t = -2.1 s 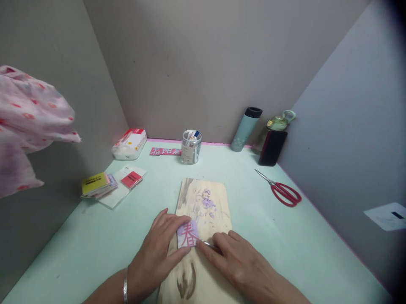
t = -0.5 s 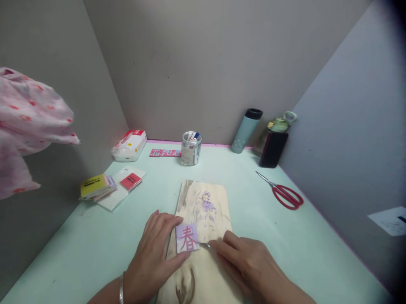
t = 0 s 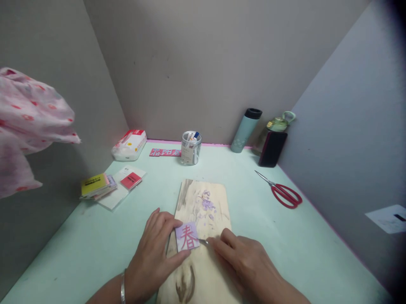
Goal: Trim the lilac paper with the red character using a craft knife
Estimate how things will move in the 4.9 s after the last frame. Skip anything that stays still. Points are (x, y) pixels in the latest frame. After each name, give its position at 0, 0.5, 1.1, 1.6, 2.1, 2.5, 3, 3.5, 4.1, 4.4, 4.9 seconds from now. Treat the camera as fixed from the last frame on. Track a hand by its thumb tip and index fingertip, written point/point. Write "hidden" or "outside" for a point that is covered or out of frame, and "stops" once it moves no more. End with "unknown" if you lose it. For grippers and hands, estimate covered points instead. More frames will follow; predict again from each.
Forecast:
lilac paper square with red character: (187, 236) (184, 238) (186, 249) (187, 251) (188, 252) (190, 253) (190, 254) (191, 256) (191, 255) (191, 253) (190, 249)
silver craft knife: (207, 243) (208, 244) (211, 245) (209, 250) (204, 246) (202, 245) (200, 245) (213, 233) (211, 227) (205, 225) (217, 219)
left hand: (184, 246)/(183, 229) (187, 250)/(182, 227) (188, 264)/(184, 235) (193, 266)/(182, 244) (195, 266)/(183, 244) (200, 263)/(183, 252) (197, 261)/(184, 255) (196, 273)/(186, 246) (192, 265)/(187, 252) (188, 265)/(187, 256) (179, 260)/(187, 248)
right hand: (224, 250)/(211, 251) (222, 250)/(214, 252) (223, 253)/(207, 249) (219, 258)/(204, 256) (223, 262)/(211, 265) (219, 261)/(204, 251) (212, 267)/(200, 259) (227, 241)/(212, 232) (207, 245)/(201, 232) (208, 242)/(203, 239) (216, 232)/(211, 231)

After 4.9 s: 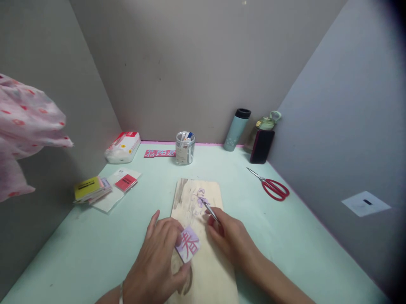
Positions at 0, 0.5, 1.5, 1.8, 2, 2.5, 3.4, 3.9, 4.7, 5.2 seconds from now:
lilac paper square with red character: (187, 244) (182, 234) stops
silver craft knife: (213, 215) (210, 227) (207, 240) (210, 234) (214, 229) (210, 235) (203, 239) (203, 238) (200, 237) (198, 235)
left hand: (177, 255)/(184, 243) (175, 242)/(180, 224) (178, 242)/(180, 223) (178, 241)/(180, 222) (178, 241)/(180, 222) (179, 241)/(180, 221) (180, 242)/(180, 223) stops
right hand: (212, 226)/(207, 226) (219, 232)/(202, 223) (216, 242)/(204, 245) (216, 238)/(206, 239) (221, 234)/(208, 234) (219, 243)/(202, 233) (216, 251)/(202, 246) (218, 252)/(202, 244) (213, 248)/(202, 246) (213, 246)/(200, 242)

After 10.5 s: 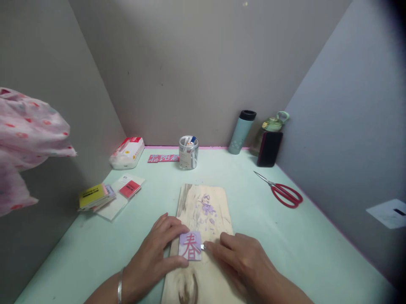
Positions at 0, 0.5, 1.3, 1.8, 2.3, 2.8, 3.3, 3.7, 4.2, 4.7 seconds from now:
silver craft knife: (204, 247) (201, 245) (203, 246) (213, 249) (214, 242) (219, 227) (211, 250) (209, 251) (208, 250) (206, 249)
right hand: (220, 255)/(207, 250) (217, 252)/(206, 250) (218, 252)/(207, 249) (219, 254)/(201, 247) (216, 252)/(201, 245) (226, 232)/(225, 238) (223, 257)/(214, 259) (220, 258)/(213, 263) stops

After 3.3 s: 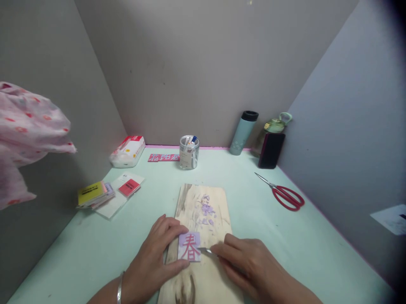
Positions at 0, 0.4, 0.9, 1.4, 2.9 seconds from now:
right hand: (222, 259)/(212, 261) (219, 260)/(211, 264) (219, 259)/(209, 261) (218, 259)/(210, 262) (216, 252)/(208, 257)

